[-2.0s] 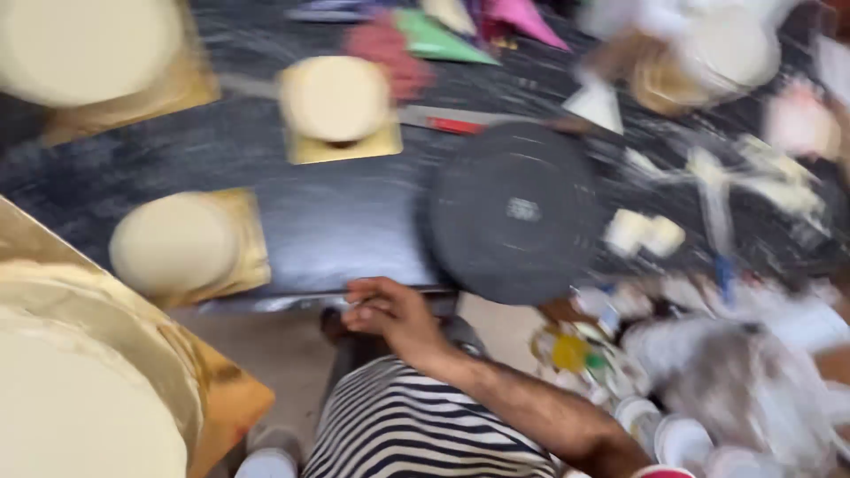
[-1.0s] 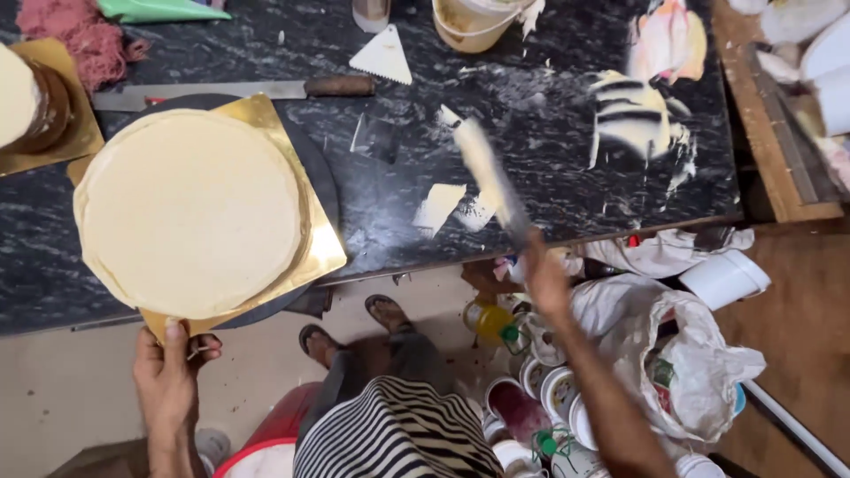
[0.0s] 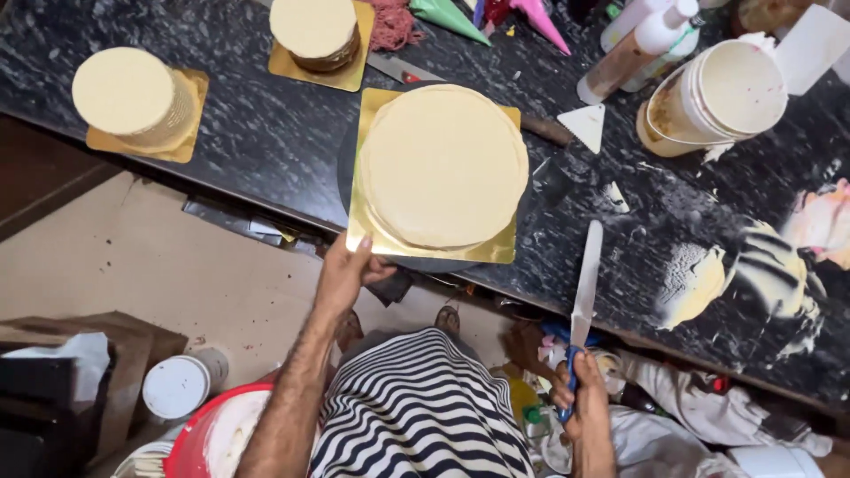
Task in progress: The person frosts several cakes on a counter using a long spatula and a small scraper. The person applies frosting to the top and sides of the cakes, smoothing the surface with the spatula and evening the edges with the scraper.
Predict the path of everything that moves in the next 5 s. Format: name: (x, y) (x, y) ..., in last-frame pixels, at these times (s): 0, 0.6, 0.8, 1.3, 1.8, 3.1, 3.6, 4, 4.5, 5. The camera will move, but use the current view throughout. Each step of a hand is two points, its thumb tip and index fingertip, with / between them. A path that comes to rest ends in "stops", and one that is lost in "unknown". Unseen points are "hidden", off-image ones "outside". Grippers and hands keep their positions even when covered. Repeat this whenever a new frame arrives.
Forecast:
large round frosted cake on a gold board: (442, 169) (440, 160) (443, 154) (447, 154) (446, 144) (458, 147) (460, 140) (459, 147) (465, 151) (452, 178)
dark round cake turntable: (433, 179) (427, 170) (431, 168) (431, 166) (432, 161) (444, 159) (444, 161) (447, 160) (453, 162) (460, 179)
long metal spatula with blue handle: (583, 312) (534, 182) (494, 194) (508, 182) (510, 177) (479, 194) (463, 194) (440, 190) (367, 189) (659, 230)
left hand: (366, 236)/(374, 232) (370, 246)/(355, 215) (377, 258)/(362, 214) (409, 301)/(409, 259) (412, 293)/(402, 248) (372, 220)/(385, 217) (397, 250)/(383, 239) (410, 278)/(400, 234) (422, 281)/(417, 245) (376, 251)/(377, 236)
right hand: (581, 355)/(574, 355) (555, 253)/(558, 220) (527, 264)/(524, 232) (543, 252)/(545, 222) (543, 252)/(545, 221) (528, 276)/(527, 242) (515, 281)/(514, 244) (504, 280)/(501, 242) (445, 294)/(440, 247) (602, 275)/(613, 261)

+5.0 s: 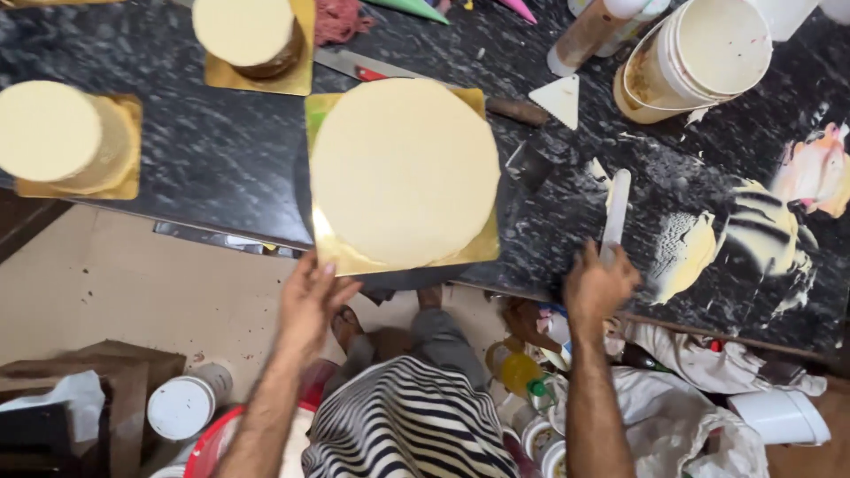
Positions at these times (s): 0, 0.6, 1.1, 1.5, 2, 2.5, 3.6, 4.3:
large round frosted cake on a gold board: (404, 173) (366, 174) (375, 163) (377, 166) (377, 175) (378, 177) (384, 180) (389, 179)
dark round cake turntable: (401, 183) (371, 196) (372, 178) (373, 181) (375, 193) (376, 189) (389, 193) (388, 192)
long metal spatula with blue handle: (612, 235) (596, 261) stops
small black rectangular scraper: (529, 165) (532, 199) (519, 218) (483, 239) (481, 237) (484, 236) (492, 243) (491, 251)
left hand: (329, 264)/(331, 245) (383, 331)/(383, 299) (349, 319)/(337, 274) (314, 299)/(292, 250) (343, 327)/(333, 270) (361, 347)/(362, 293) (329, 327)/(310, 271) (377, 361)/(376, 297)
right hand: (577, 252)/(588, 237) (534, 223)/(525, 203) (534, 251)/(529, 228) (500, 259)/(484, 240) (497, 254)/(482, 237) (500, 259)/(485, 237) (501, 266)/(492, 243) (495, 277)/(492, 252)

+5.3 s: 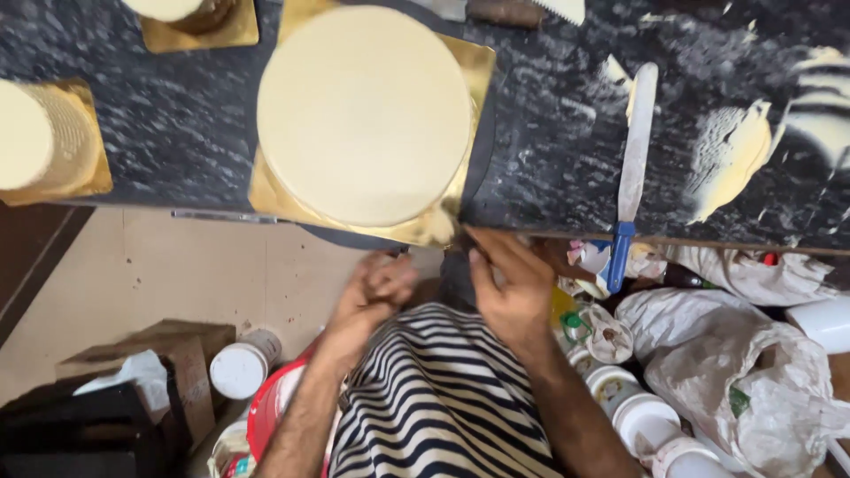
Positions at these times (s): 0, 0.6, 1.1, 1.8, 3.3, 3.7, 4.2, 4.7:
large round frosted cake on a gold board: (365, 117) (364, 129) (340, 140) (335, 124) (344, 115) (311, 118) (312, 115) (325, 114)
dark round cake turntable: (375, 133) (367, 138) (346, 152) (343, 137) (357, 137) (327, 140) (329, 140) (336, 139)
small black rectangular scraper: (454, 226) (527, 194) (498, 46) stops
white triangular serrated scraper: (566, 8) (566, 8) (516, 15) (489, 123) (510, 176) (487, 116) (480, 138) (495, 146)
left hand: (390, 317)/(388, 248) (236, 185)/(255, 176) (240, 202)/(250, 190) (219, 92)/(245, 99) (231, 176)/(255, 167) (202, 122)/(231, 124) (321, 245)/(321, 231) (345, 297)/(330, 239)
right hand: (477, 250)/(473, 224) (519, 212)/(516, 202) (514, 12)/outside (502, 159)/(504, 149) (525, 206)/(524, 196) (477, 151)/(485, 130) (458, 205)/(464, 183) (460, 215)/(468, 191)

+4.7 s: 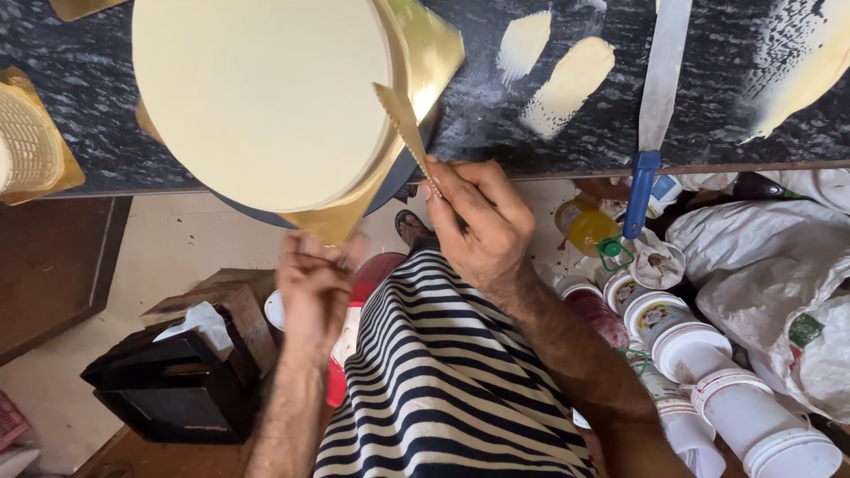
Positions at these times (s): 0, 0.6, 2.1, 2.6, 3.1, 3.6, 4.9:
large round frosted cake on a gold board: (266, 80) (248, 50) (306, 40) (307, 53) (269, 93) (283, 67) (286, 54)
dark round cake turntable: (303, 98) (285, 69) (319, 51) (320, 70) (285, 101) (284, 78) (300, 78)
long metal spatula with blue handle: (656, 109) (656, 109) (530, 148) (712, 71) (651, 85) stops
small black rectangular scraper: outside outside outside outside outside outside (385, 91)
white triangular serrated scraper: (404, 122) (444, 196) outside stops
left hand: (340, 276)/(316, 215) (337, 263)/(309, 201) (261, 219)/(283, 201) (221, 190)/(250, 201) (209, 223)/(233, 214) (214, 206)/(228, 210) (362, 280)/(341, 205)
right hand: (431, 184)/(431, 157) (469, 220)/(470, 209) (569, 215)/(576, 184) (650, 139)/(683, 113) outside (492, 34)/outside (436, 72)/(451, 59)

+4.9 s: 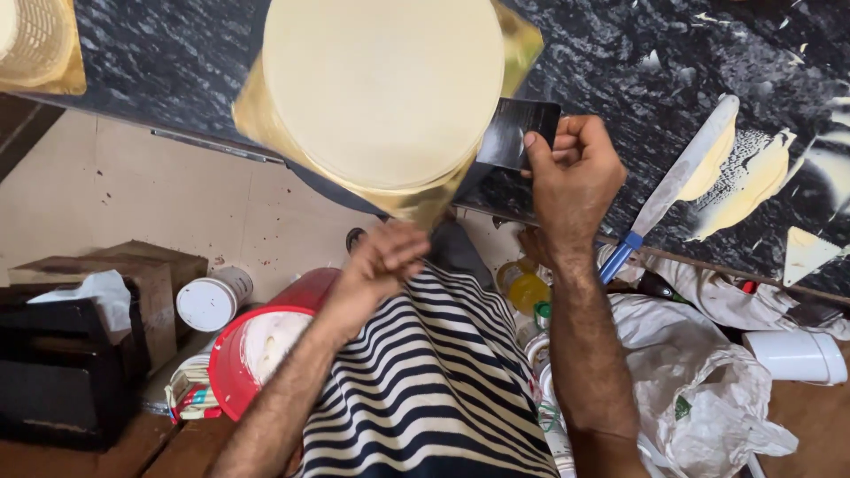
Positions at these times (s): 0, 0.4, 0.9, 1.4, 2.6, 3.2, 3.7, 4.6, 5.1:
large round frosted cake on a gold board: (384, 73) (382, 71) (391, 82) (373, 105) (357, 97) (344, 98) (353, 102) (356, 96) (366, 89)
dark round cake turntable: (385, 96) (381, 85) (397, 105) (395, 122) (385, 116) (369, 118) (377, 121) (374, 116) (383, 109)
small black rectangular scraper: (518, 134) (517, 143) (610, 170) (539, 158) (519, 160) (532, 127) (537, 142) (545, 136) (541, 167)
left hand: (390, 283)/(388, 212) (375, 269)/(373, 204) (332, 249)/(323, 192) (314, 247)/(310, 190) (330, 267)/(317, 220) (342, 270)/(328, 212) (343, 271)/(329, 213) (328, 263)/(314, 213) (328, 260)/(313, 210)
right hand: (531, 132)/(547, 127) (528, 142)/(546, 140) (606, 181)/(607, 172) (541, 190)/(555, 188) (523, 180)/(534, 170) (520, 180)/(532, 171) (523, 183)/(530, 183) (523, 180)/(525, 179) (517, 181)/(521, 182)

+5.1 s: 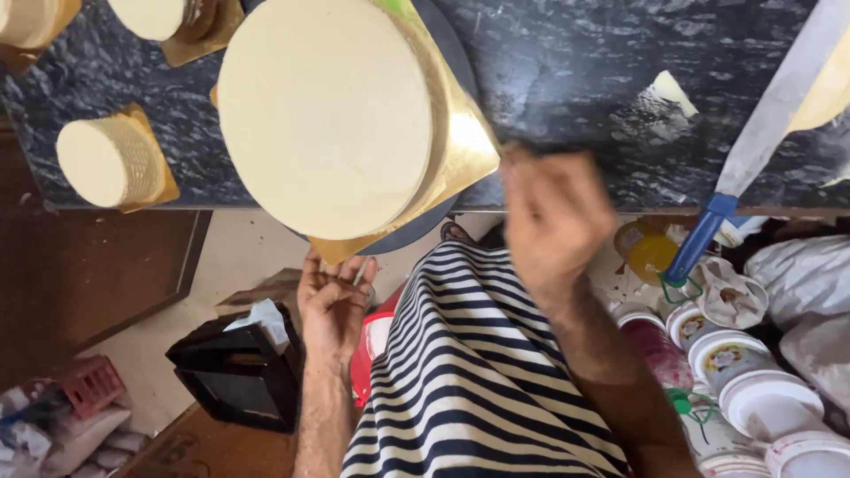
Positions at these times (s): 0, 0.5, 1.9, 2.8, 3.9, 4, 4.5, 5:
large round frosted cake on a gold board: (328, 117) (320, 128) (309, 128) (311, 128) (322, 130) (318, 134) (323, 129) (326, 133)
dark round cake turntable: (353, 129) (347, 138) (344, 145) (347, 145) (361, 140) stops
small black rectangular scraper: (510, 151) (443, 144) (504, 161) (482, 168) (450, 153) (493, 132) (491, 156) (450, 165)
left hand: (350, 288)/(329, 243) (354, 294)/(332, 249) (361, 294)/(348, 246) (359, 301)/(343, 254) (369, 294)/(351, 239) (368, 296)/(351, 240) (372, 302)/(353, 252) (371, 302)/(347, 248)
right hand: (498, 170)/(502, 171) (495, 170)/(497, 173) (502, 177)/(505, 162) (506, 182)/(508, 179) (498, 179)/(498, 176) (503, 178)/(505, 175) (497, 180)/(501, 181) (492, 189)/(494, 180)

